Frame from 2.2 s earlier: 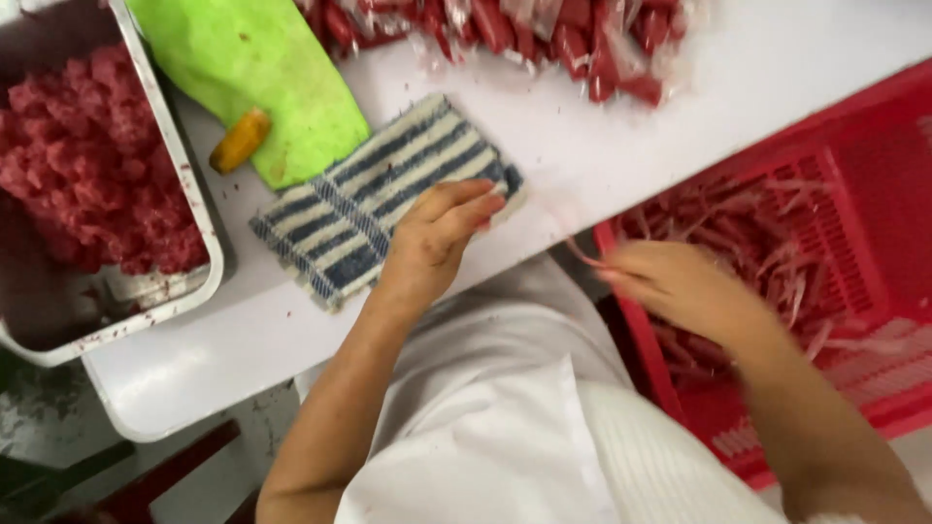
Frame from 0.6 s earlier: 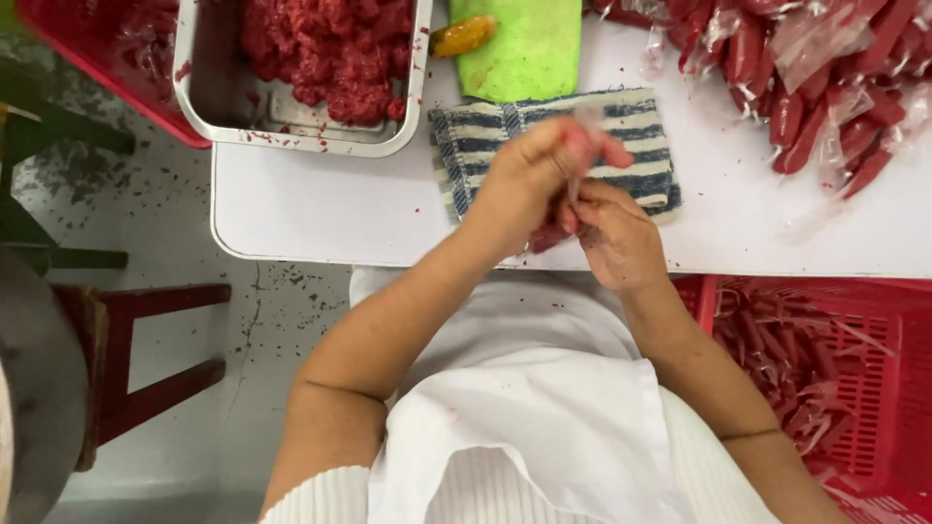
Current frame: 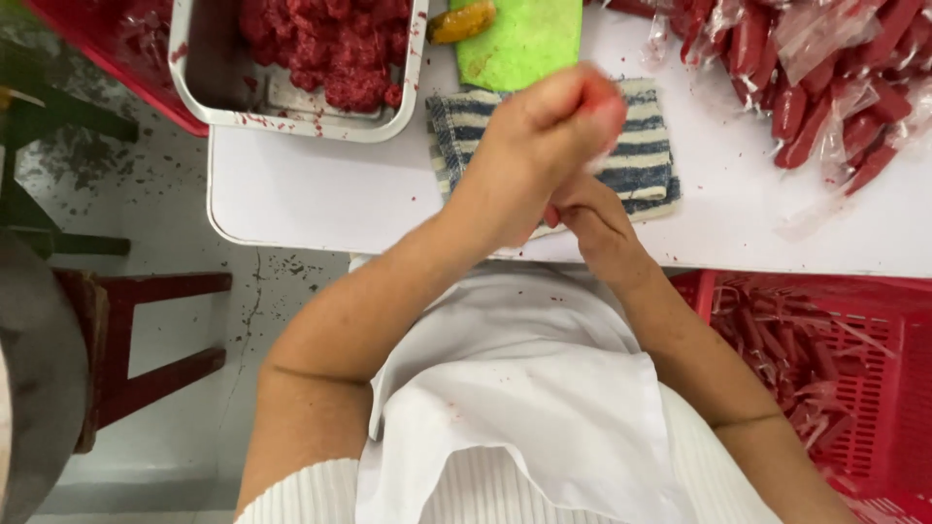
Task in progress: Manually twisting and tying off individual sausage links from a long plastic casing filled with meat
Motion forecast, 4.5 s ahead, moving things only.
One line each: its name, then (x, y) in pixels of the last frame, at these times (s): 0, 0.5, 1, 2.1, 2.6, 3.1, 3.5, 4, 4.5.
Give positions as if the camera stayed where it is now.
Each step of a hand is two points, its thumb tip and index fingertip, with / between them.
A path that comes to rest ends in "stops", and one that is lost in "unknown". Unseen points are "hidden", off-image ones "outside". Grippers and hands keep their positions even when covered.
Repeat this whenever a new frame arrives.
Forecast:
red sausage in clear casing: (555, 213) (522, 205) (477, 193) (539, 126) (564, 183) (557, 171) (581, 184) (804, 318) (808, 354)
left hand: (613, 119)/(599, 145) (549, 137)/(543, 156) (451, 240)/(475, 266) (547, 176)/(545, 199) (580, 232)/(563, 176) (582, 197)/(567, 153) (570, 204)/(570, 209) (790, 311)/(793, 310) (797, 352)/(843, 322)
right hand: (562, 212)/(554, 230) (536, 196)/(527, 216) (457, 250)/(458, 243) (557, 169)/(558, 170) (573, 183)/(562, 195) (566, 160)/(600, 119) (578, 195)/(568, 158) (836, 316)/(809, 305) (858, 355)/(831, 344)

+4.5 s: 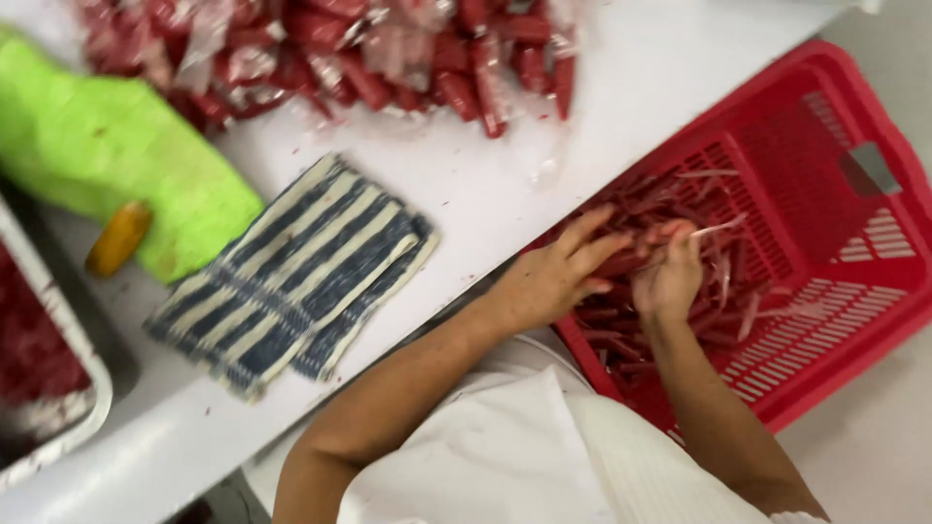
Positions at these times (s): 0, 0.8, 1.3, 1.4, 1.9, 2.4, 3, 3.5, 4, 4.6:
red sausage in clear casing: (564, 83) (555, 86) (409, 273) (366, 310) (309, 343) (275, 336) (267, 372) (230, 446) outside (228, 505)
left hand: (612, 292)/(624, 245) (530, 318)/(542, 304) (340, 281)/(313, 229) (329, 298)/(283, 234) (261, 321)/(221, 254) (271, 360)/(244, 386) (253, 399)/(239, 426) (207, 513)/(205, 497) outside (160, 472)/(203, 481)
right hand: (685, 227)/(662, 230) (535, 112)/(539, 90) (409, 205)/(402, 218) (337, 261)/(342, 274) (267, 294)/(269, 300) (268, 331)/(201, 301) (229, 381)/(232, 371) (147, 460)/(205, 430) outside (86, 512)/(143, 509)

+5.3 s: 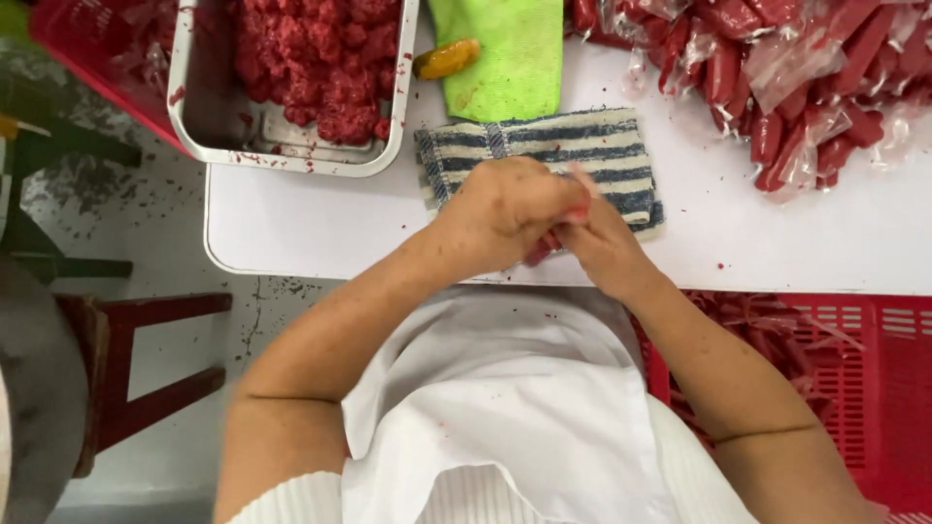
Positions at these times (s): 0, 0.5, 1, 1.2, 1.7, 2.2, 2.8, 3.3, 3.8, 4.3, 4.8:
red sausage in clear casing: (543, 245) (537, 218) (543, 252) (571, 358) (525, 155) (544, 232) (569, 218) (601, 211) (666, 338) hidden hidden
red sausage in clear casing: (781, 160) (781, 160) (781, 160) (781, 160) (781, 160) (781, 160) (781, 160) (781, 160) (781, 160) (781, 160) (671, 208)
left hand: (569, 202)/(559, 225) (502, 260)/(513, 279) (520, 318)/(525, 326) (546, 307)/(538, 315) (546, 201)/(550, 215) (518, 234)/(540, 233) (580, 244)/(565, 208) (589, 215)/(594, 198) (561, 187)/(566, 198) (568, 207)/(589, 203) (638, 221)/(640, 168)
right hand: (556, 225)/(557, 243) (503, 268)/(505, 261) (558, 295)/(538, 308) (607, 337)/(595, 346) (551, 188)/(549, 191) (566, 227)/(555, 239) (580, 237)/(563, 215) (573, 212)/(612, 183) (657, 327)/(630, 325) (847, 133)/(808, 130) (878, 105)/(835, 124)

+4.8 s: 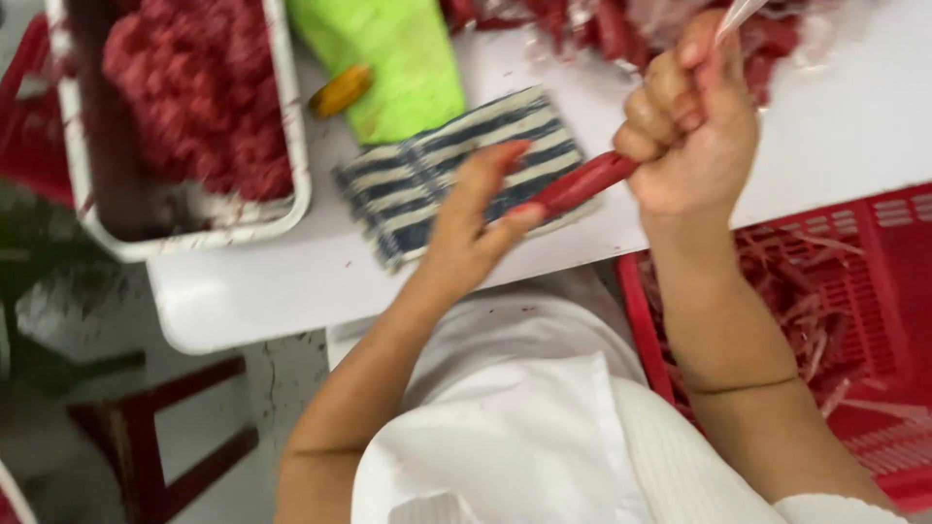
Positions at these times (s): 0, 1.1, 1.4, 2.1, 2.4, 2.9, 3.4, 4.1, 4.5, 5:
red sausage in clear casing: (580, 185) (461, 273) (425, 288) (310, 350) (388, 339) (424, 248) (472, 221) (523, 302) (457, 189) (483, 222)
left hand: (540, 212)/(531, 157) (435, 298)/(408, 315) (395, 323)/(401, 306) (226, 388)/(278, 378) (349, 286)/(372, 304) (373, 212)/(399, 209) (394, 240)/(398, 231) (469, 295)/(464, 300) (486, 221)/(496, 231) (482, 246)/(467, 233)
right hand: (711, 43)/(685, 70) (458, 234)/(480, 261) (405, 253)/(430, 263) (223, 152)/(126, 109) (304, 279)/(329, 309) (404, 229)/(401, 248) (462, 226)/(483, 239) (506, 319)/(502, 318) (483, 197)/(482, 203) (487, 228)/(482, 243)

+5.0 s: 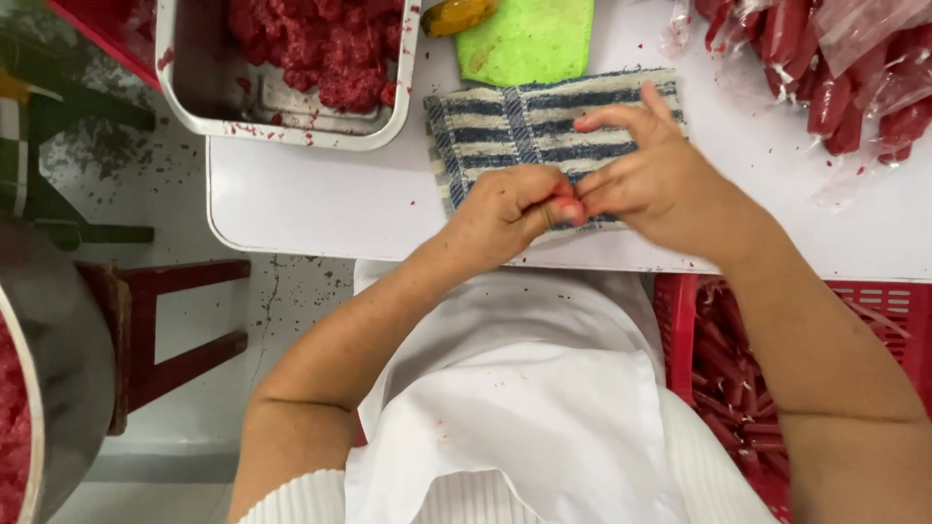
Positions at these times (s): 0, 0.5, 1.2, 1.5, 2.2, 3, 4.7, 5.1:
red sausage in clear casing: (568, 196) (604, 174) (604, 260) (751, 350) hidden hidden hidden hidden
red sausage in clear casing: hidden (912, 130) (912, 130) (912, 130) (724, 211) (568, 219) (389, 283) (514, 217)
left hand: (579, 222)/(565, 205) (611, 235)/(601, 190) (605, 220)/(609, 234) (671, 253)/(715, 223) (653, 183)/(671, 147) (584, 238)/(563, 236) (383, 283)/(397, 290) (471, 259)/(468, 161)
right hand: (587, 205)/(576, 219) (604, 182)/(616, 164) (596, 244)/(587, 222) (771, 335)/(750, 336) outside/(922, 144) (589, 204)/(577, 172) (383, 87)/(316, 57) (517, 211)/(509, 243)

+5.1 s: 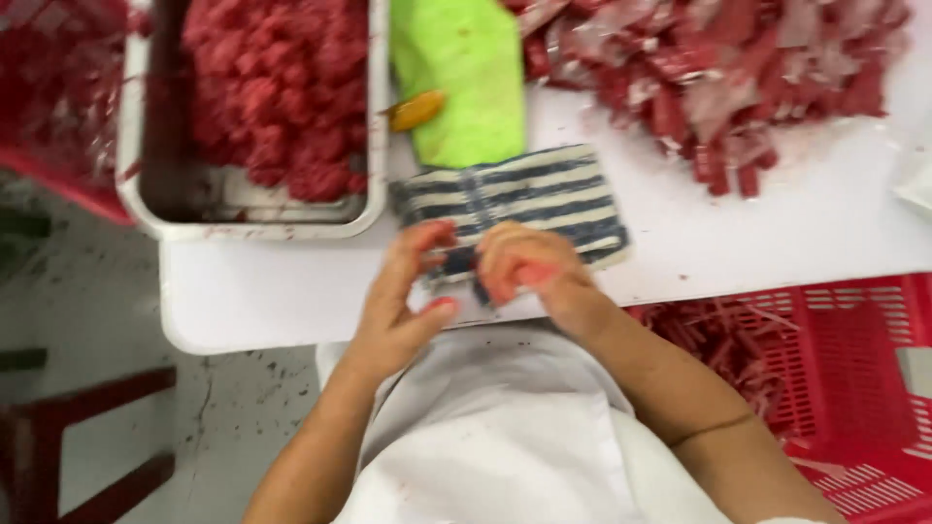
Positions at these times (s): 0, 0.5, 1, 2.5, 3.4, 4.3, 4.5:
red sausage in clear casing: (502, 272) (558, 259) (524, 259) (549, 254) (594, 283) hidden hidden
red sausage in clear casing: hidden hidden hidden hidden hidden (711, 226) (623, 255)
left hand: (477, 315)/(458, 230) (596, 246)/(596, 238) (499, 281)/(517, 299) (571, 293)/(560, 241) (620, 270)/(620, 277) (651, 271)/(638, 244) (633, 217)/(627, 181)
right hand: (520, 266)/(506, 295) (578, 261)/(550, 256) (518, 273)/(517, 268) (557, 265)/(553, 263) (609, 301)/(599, 300) (704, 252)/(706, 231) (608, 280)/(618, 251)

